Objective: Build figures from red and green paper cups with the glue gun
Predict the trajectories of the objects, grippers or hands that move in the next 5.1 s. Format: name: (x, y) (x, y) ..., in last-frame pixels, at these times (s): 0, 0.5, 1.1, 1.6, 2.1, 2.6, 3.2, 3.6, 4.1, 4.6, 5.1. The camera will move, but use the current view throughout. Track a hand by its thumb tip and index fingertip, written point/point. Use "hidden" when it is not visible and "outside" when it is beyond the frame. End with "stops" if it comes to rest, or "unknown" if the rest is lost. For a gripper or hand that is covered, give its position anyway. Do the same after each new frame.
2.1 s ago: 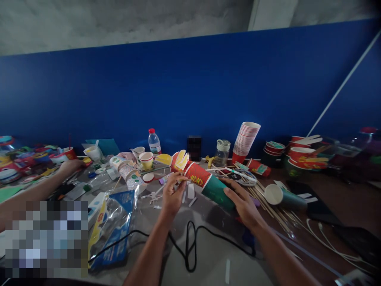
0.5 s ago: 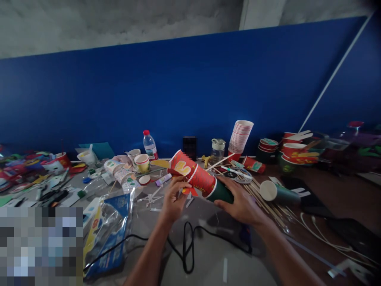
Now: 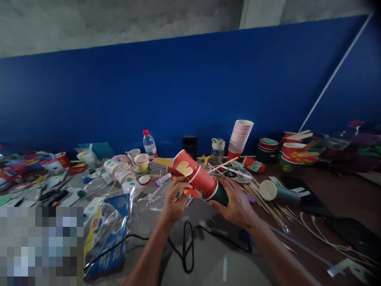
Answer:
red and green stacked paper cup figure: (201, 180) (202, 180) (201, 179) (202, 179) (202, 178) (204, 175) (202, 177) (203, 175) (204, 175) (209, 173) (214, 172)
yellow and red paper cutout: (191, 192) (194, 194) (196, 195) (194, 193) (192, 190) (188, 182) (179, 180) (179, 178) (186, 180) (192, 185) (198, 187)
left hand: (187, 192)/(192, 189) (190, 193)/(194, 191) (192, 194)/(197, 193) (193, 193)/(198, 193) (193, 193)/(196, 194) (191, 191)/(196, 191) (184, 183)/(184, 182) (184, 183)/(181, 178) (189, 186)/(189, 183) (193, 187)/(191, 185) (193, 191)/(192, 193)
right hand: (209, 200)/(214, 178) (208, 199)/(212, 181) (210, 194)/(212, 182) (210, 194)/(212, 183) (210, 192)/(213, 182) (212, 190)/(215, 181) (211, 191)/(215, 181) (212, 189)/(216, 181) (211, 186)/(212, 181) (217, 183)/(217, 176) (221, 182)/(221, 175)

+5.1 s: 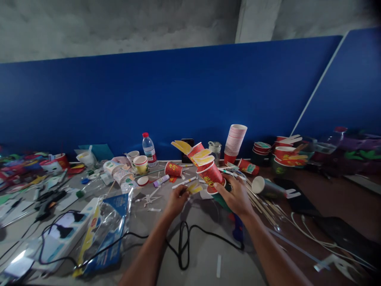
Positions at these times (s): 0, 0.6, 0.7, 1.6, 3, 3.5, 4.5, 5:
red and green stacked paper cup figure: (210, 172) (209, 173) (209, 173) (198, 181) stops
yellow and red paper cutout: (194, 188) (189, 182) (188, 181) (191, 187) (195, 188) (195, 183) stops
left hand: (190, 191)/(189, 193) (186, 186)/(184, 189) (186, 186)/(186, 188) (188, 188)/(190, 187) (189, 187)/(191, 186) (190, 188)/(188, 182) (188, 187)/(188, 187) (187, 188)/(187, 188)
right hand: (216, 182)/(216, 176) (216, 182)/(216, 177) (216, 182)/(216, 177) (204, 191)/(206, 186) stops

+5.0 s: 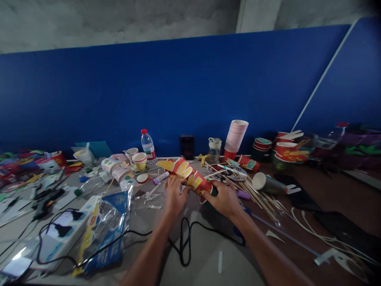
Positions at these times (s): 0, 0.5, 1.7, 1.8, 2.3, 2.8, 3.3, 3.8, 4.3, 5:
left hand: (187, 185)/(187, 185) (188, 185)/(187, 187) (188, 184)/(186, 186) (187, 184)/(185, 186) (188, 184)/(185, 188) (187, 184)/(185, 187) (186, 183)/(188, 179) (181, 178)/(183, 176) (182, 180)/(175, 176) (182, 181)/(182, 180)

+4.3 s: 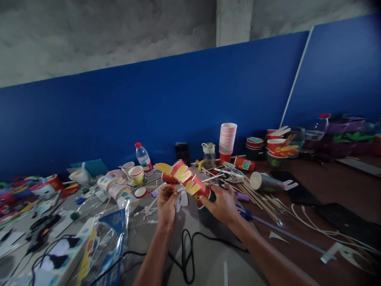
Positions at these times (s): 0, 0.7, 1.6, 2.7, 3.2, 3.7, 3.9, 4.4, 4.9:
red and green stacked paper cup figure: (193, 184) (196, 181) (197, 179) (187, 179) (191, 166) (194, 161) (194, 161) (185, 172) (177, 185)
yellow and red paper cutout: (192, 188) (194, 186) hidden (178, 179) (182, 163) hidden hidden hidden hidden
thin wooden stick: (213, 178) (215, 175) (218, 169) (210, 182) (212, 177) (213, 176) (210, 177) (205, 183) (198, 189)
left hand: (178, 191)/(171, 187) (179, 191)/(180, 190) (208, 217)/(198, 184) (183, 203)/(182, 180) (183, 201)/(185, 181) (176, 192)/(180, 180) (178, 192)/(182, 183) (172, 192)/(170, 178) (177, 191)/(179, 181)
right hand: (202, 196)/(204, 191) (203, 193)/(206, 188) (200, 193)/(207, 179) (214, 185)/(208, 183) (216, 182)/(211, 178) (217, 182)/(212, 180) (213, 184)/(209, 182) (210, 188)/(205, 187) (207, 193)/(201, 192)

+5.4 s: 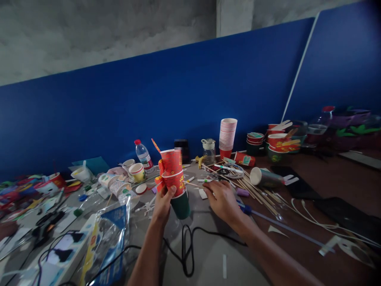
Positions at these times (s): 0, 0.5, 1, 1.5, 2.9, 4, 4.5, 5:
blue hot glue gun: (243, 209) (243, 209) (243, 209) (233, 212) (234, 198) (204, 188) stops
left hand: (174, 185)/(175, 179) (167, 182)/(170, 181) (167, 183)/(171, 183) (168, 183)/(172, 182) (170, 183)/(174, 181) (169, 183)/(170, 180) (173, 185)/(172, 178) (174, 185)/(174, 178)
right hand: (205, 188)/(201, 188) (235, 177)/(236, 164) (253, 217)/(236, 201) (238, 210)/(249, 226) (238, 198)/(225, 190) (196, 197)/(197, 199) (198, 195)/(199, 198) (196, 195)/(200, 200)

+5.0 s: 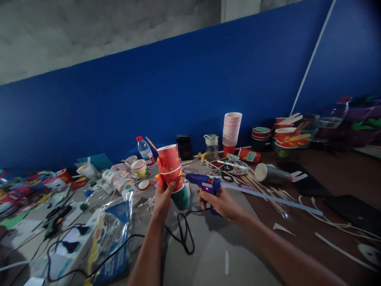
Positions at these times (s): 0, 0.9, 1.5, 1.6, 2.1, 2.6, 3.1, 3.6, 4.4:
blue hot glue gun: (207, 185) (201, 192) (200, 192) (200, 192) (200, 192) (203, 189) (204, 188) (205, 187) (203, 191)
left hand: (175, 181)/(175, 175) (172, 179)/(175, 179) (170, 178)/(174, 179) (170, 178)/(174, 179) (171, 179)/(172, 175) (173, 180)/(174, 174) (175, 181)/(173, 173) (175, 180)/(171, 170) (165, 178)/(169, 175)

